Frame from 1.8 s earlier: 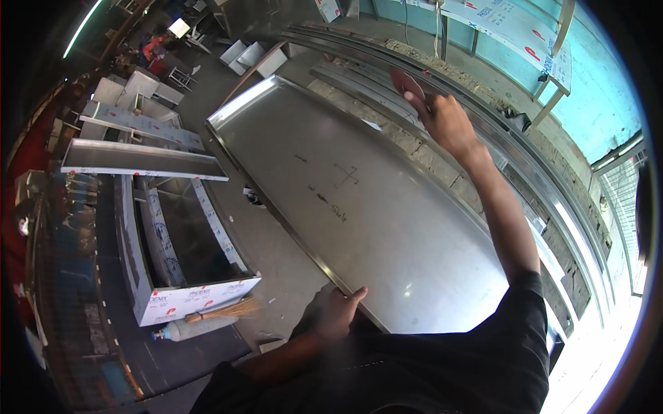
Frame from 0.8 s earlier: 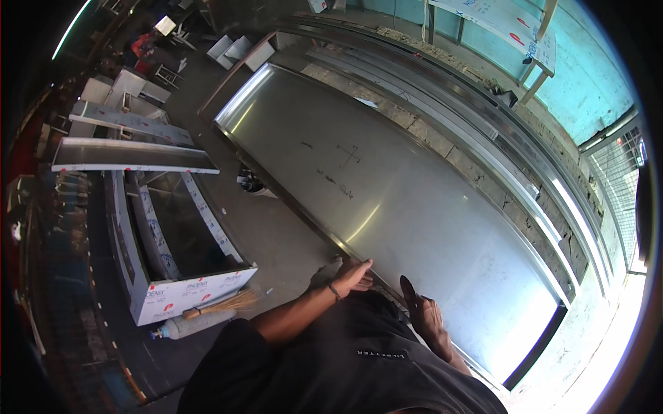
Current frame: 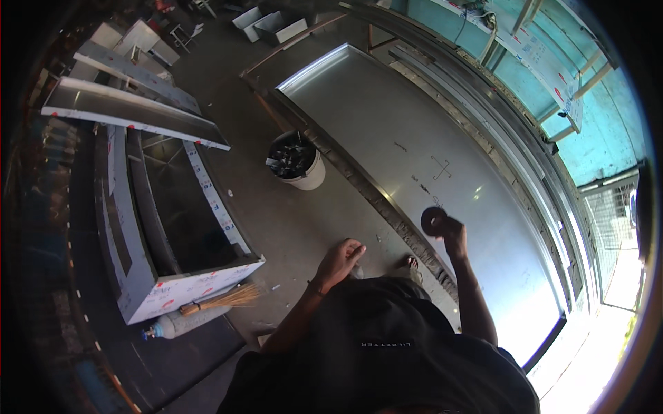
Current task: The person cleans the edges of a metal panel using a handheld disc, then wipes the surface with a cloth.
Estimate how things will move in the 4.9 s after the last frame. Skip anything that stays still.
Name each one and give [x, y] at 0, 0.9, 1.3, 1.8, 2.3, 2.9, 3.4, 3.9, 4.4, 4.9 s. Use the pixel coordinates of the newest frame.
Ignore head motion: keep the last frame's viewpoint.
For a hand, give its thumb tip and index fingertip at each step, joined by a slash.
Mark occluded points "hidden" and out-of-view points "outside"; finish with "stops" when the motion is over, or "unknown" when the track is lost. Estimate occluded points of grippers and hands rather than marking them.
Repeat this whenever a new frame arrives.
red abrasive disc: [434, 221] [417, 194] stops
flat metal scraper blade: [444, 116] [444, 116] [444, 116] [436, 113] [442, 112] [458, 77] [358, 53] [303, 69] [307, 64] [334, 41]
left hand: [363, 248]/[360, 247] [352, 183]/[350, 165] [349, 191]/[344, 177] [353, 189]/[343, 179] [351, 171]/[354, 162] [348, 113]/[347, 106] [353, 89]/[350, 98] [295, 85]/[292, 92] [299, 84]/[294, 90] [331, 49]/[328, 58]
right hand: [435, 223]/[434, 222] [462, 140]/[466, 136] [447, 126]/[448, 121] [445, 131]/[447, 127] [461, 128]/[462, 127] [479, 81]/[478, 76] [375, 56]/[377, 51] [394, 91]/[403, 86] [405, 91]/[409, 91] [357, 42]/[364, 46]

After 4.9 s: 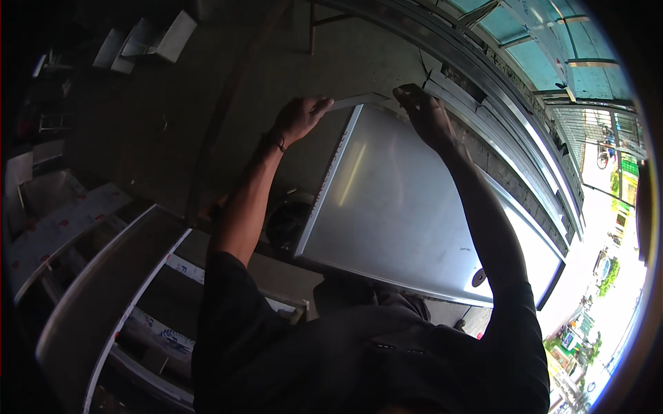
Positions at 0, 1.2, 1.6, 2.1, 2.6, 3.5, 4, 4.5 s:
flat metal scraper blade: [354, 101] [364, 93] [366, 93] [337, 125] [363, 94] [338, 156] [359, 112] [333, 180]
left hand: [330, 97]/[323, 108] [347, 92]/[339, 100] [349, 94]/[336, 102] [326, 126]/[320, 130] [349, 94]/[339, 100] [322, 159]/[308, 160] [340, 114]/[334, 113] [314, 182]/[303, 177]
right hand: [396, 93]/[398, 88] [381, 98]/[386, 104] [381, 101]/[383, 104] [355, 129]/[362, 135] [380, 99]/[384, 103] [352, 164]/[361, 171] [373, 115]/[377, 122] [343, 189]/[353, 194]

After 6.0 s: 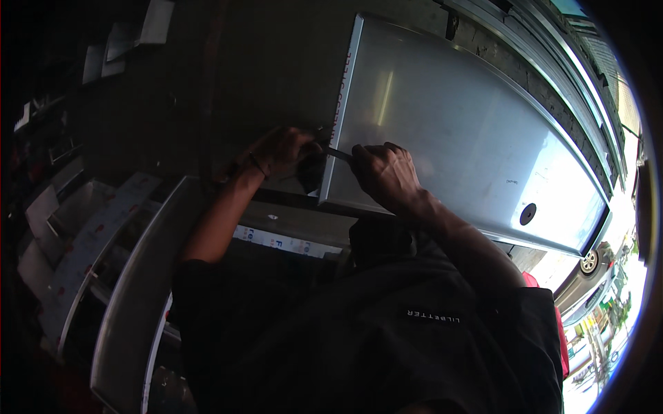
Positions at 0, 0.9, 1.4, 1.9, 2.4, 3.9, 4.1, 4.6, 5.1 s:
flat metal scraper blade: [338, 154] [329, 192] [325, 204] [368, 51] [347, 111] [304, 209] [304, 210] [326, 179] [336, 195]
left hand: [314, 150]/[311, 152] [313, 183]/[304, 176] [308, 195]/[302, 186] [350, 50]/[334, 48] [321, 107]/[310, 103] [293, 232]/[286, 248] [293, 232]/[287, 247] [308, 180]/[295, 179] [318, 172]/[309, 173]
right hand: [359, 167]/[360, 163] [354, 204]/[353, 201] [348, 218]/[347, 213] [391, 49]/[402, 52] [367, 120]/[373, 117] [329, 197]/[324, 187] [329, 197]/[325, 186] [351, 179]/[352, 173] [354, 205]/[361, 203]

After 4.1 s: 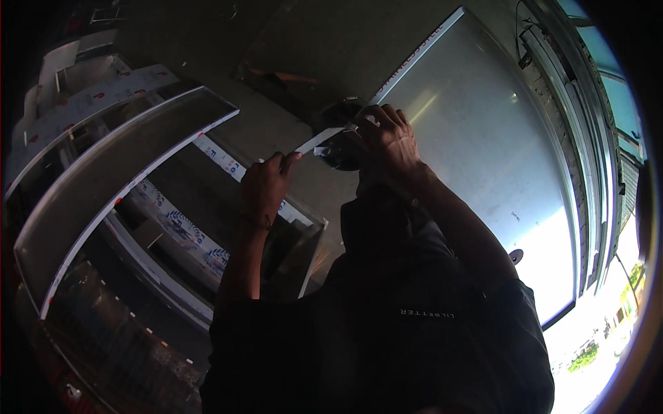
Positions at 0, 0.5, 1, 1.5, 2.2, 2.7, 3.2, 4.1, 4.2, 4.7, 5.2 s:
flat metal scraper blade: [319, 140] [359, 118] [359, 138] [360, 134] [357, 136] [357, 136] [342, 135] [317, 136] stops
left hand: [298, 155]/[281, 170] [340, 111]/[326, 108] [353, 111]/[340, 112] [333, 112]/[347, 105] [329, 115]/[343, 107] [350, 110]/[335, 113] [327, 112]/[316, 113] [299, 145]/[274, 156] [299, 145]/[274, 156] [300, 144]/[273, 149] [299, 143]/[273, 145]
right hand: [354, 134]/[356, 122] [384, 127]/[388, 123] [376, 152]/[383, 153] [372, 153]/[378, 147] [372, 156]/[375, 150] [371, 156]/[376, 150] [363, 147]/[370, 144] [351, 138]/[353, 123] stops

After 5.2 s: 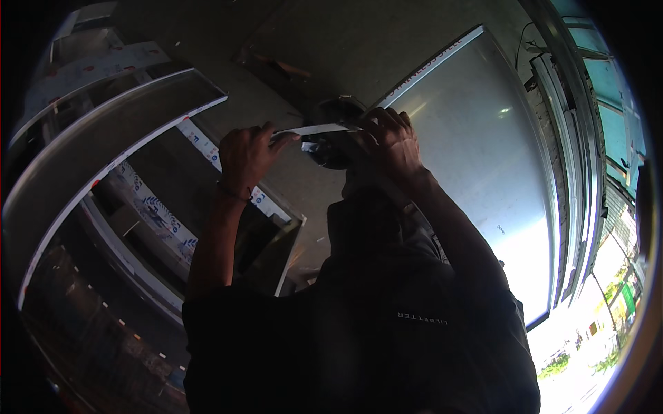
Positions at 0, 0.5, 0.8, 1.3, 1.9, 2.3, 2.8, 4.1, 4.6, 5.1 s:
flat metal scraper blade: [316, 129] [319, 130] [313, 130] [316, 131] [317, 130] [319, 127] [321, 129] [334, 126] [340, 124] [341, 121]
left hand: [297, 137]/[268, 136] [302, 139]/[272, 139] [296, 139]/[264, 143] [299, 139]/[268, 142] [300, 140]/[270, 142] [303, 139]/[272, 140] [305, 138]/[274, 141] [317, 134]/[285, 141] [322, 135]/[293, 142] [325, 132]/[298, 141]
right hand: [357, 135]/[358, 124] [360, 133]/[359, 120] [373, 129]/[369, 117] [374, 131]/[370, 119] [368, 131]/[368, 122] [369, 129]/[370, 120] [360, 132]/[368, 124] [385, 123]/[385, 116] stops

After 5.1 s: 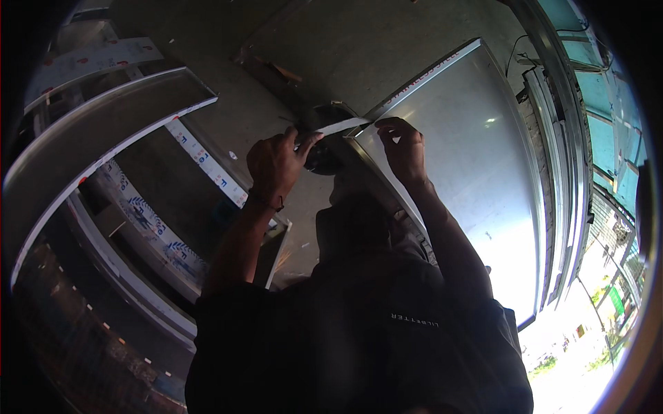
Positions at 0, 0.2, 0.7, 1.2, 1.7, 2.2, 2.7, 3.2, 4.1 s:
flat metal scraper blade: [337, 126] [339, 125] [347, 119] [364, 110] [412, 83] [364, 96] [347, 110] [349, 107] [356, 111]
strip of printed protective film: [418, 79] [419, 78] [423, 76] [430, 72] [451, 64] [431, 72] stops
left hand: [321, 136]/[293, 145] [323, 135]/[294, 143] [330, 128]/[303, 137] [347, 120]/[318, 126] [396, 96]/[359, 102] [349, 104]/[313, 108] [329, 124]/[303, 133] [330, 121]/[304, 130] [343, 122]/[313, 130]
right hand: [382, 129]/[378, 123] [380, 128]/[379, 122] [379, 122]/[383, 116] [396, 109]/[400, 104] [453, 88]/[452, 85] [435, 113]/[435, 109] [396, 101]/[397, 97] [396, 97]/[399, 92] [397, 102]/[400, 107]

